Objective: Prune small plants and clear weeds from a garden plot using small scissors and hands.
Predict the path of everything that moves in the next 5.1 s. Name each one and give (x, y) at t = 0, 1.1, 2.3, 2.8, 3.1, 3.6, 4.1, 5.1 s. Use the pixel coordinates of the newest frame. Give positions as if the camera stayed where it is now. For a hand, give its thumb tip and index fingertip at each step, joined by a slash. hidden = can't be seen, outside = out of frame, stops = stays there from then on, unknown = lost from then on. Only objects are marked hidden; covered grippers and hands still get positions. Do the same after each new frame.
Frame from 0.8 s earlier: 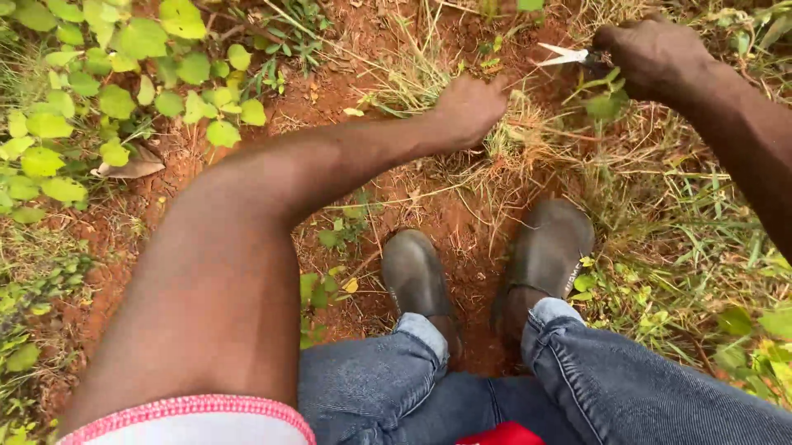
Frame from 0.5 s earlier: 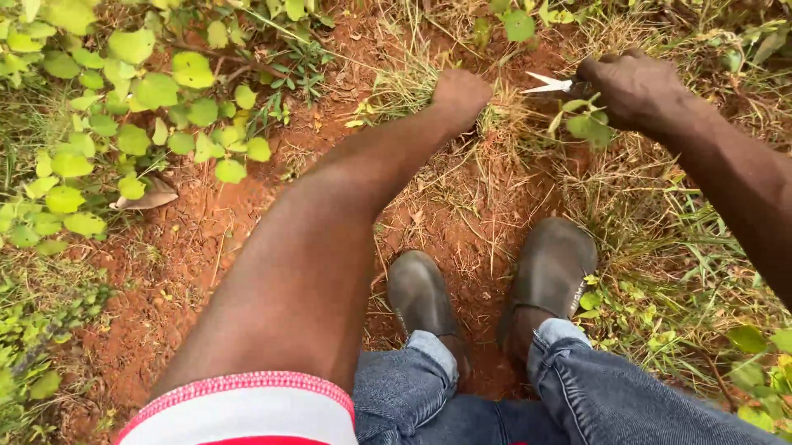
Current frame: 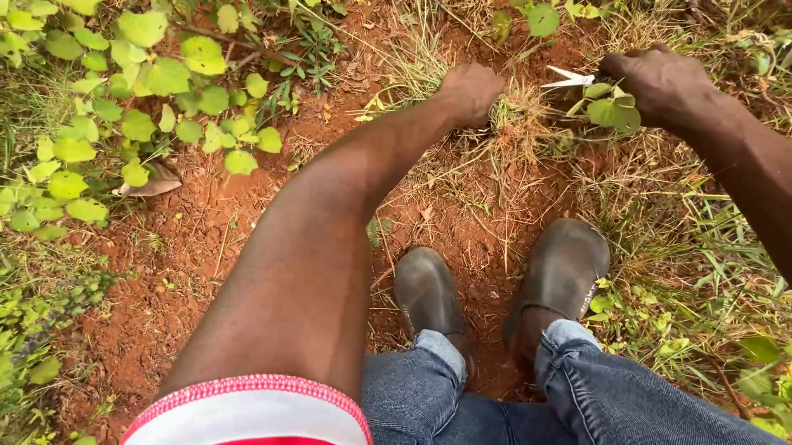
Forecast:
small metal scissors: (588, 80) (543, 91) (404, 83) (387, 80) (411, 108) (440, 94) (433, 108) (419, 97)
bunch of pulled grass and weeds: (483, 101) (447, 141) (319, 166) (318, 174) (312, 200) (298, 205) (280, 153) (347, 202)
sprig with round green leaves: (375, 232) (361, 253) (372, 289) (379, 274) (370, 294) (340, 327) (375, 296) (336, 293)
left hand: (469, 94)/(474, 105) (445, 137)/(436, 143) (310, 166)/(311, 144) (310, 177)/(320, 164) (318, 201)/(313, 200) (300, 218)/(300, 188) (274, 143)/(267, 119) (349, 218)/(342, 208)
right hand: (622, 82)/(606, 76) (562, 101)/(568, 85) (425, 77)/(423, 70) (403, 75)/(406, 67) (424, 101)/(423, 98) (459, 84)/(454, 81) (441, 110)/(444, 97) (432, 93)/(429, 84)

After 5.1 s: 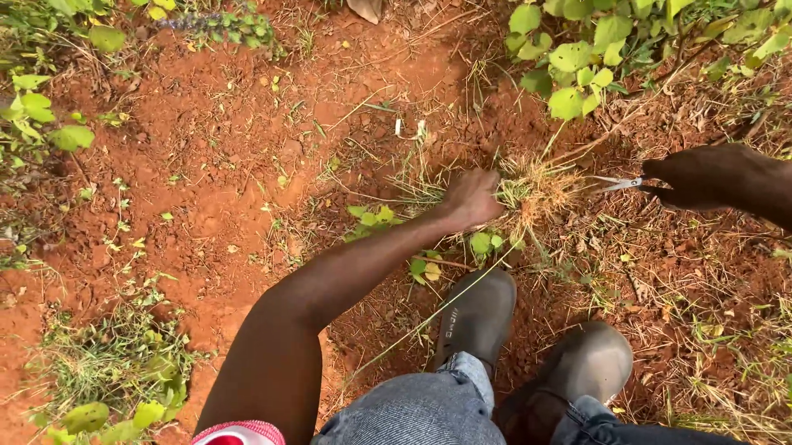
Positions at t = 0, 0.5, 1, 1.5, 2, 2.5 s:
small metal scissors: (635, 183) (639, 189) (618, 187) (618, 180) (641, 167) hidden
bunch of pulled grass and weeds: (497, 193) (397, 132) (416, 165) (362, 177) (350, 196) (284, 230)
sprig with round green leaves: (402, 241) (393, 246) (389, 254) (388, 247) (393, 244) (399, 245)
left hand: (485, 205)/(488, 193) (398, 117)/(394, 96) (414, 169)/(411, 169) (351, 172)/(341, 150) (357, 209)/(348, 207) (296, 238)/(285, 246)
right hand: (654, 194)/(653, 184) (652, 199)/(654, 185) (631, 198)/(629, 187) (635, 197)/(631, 183) (651, 182)/(650, 174) unknown

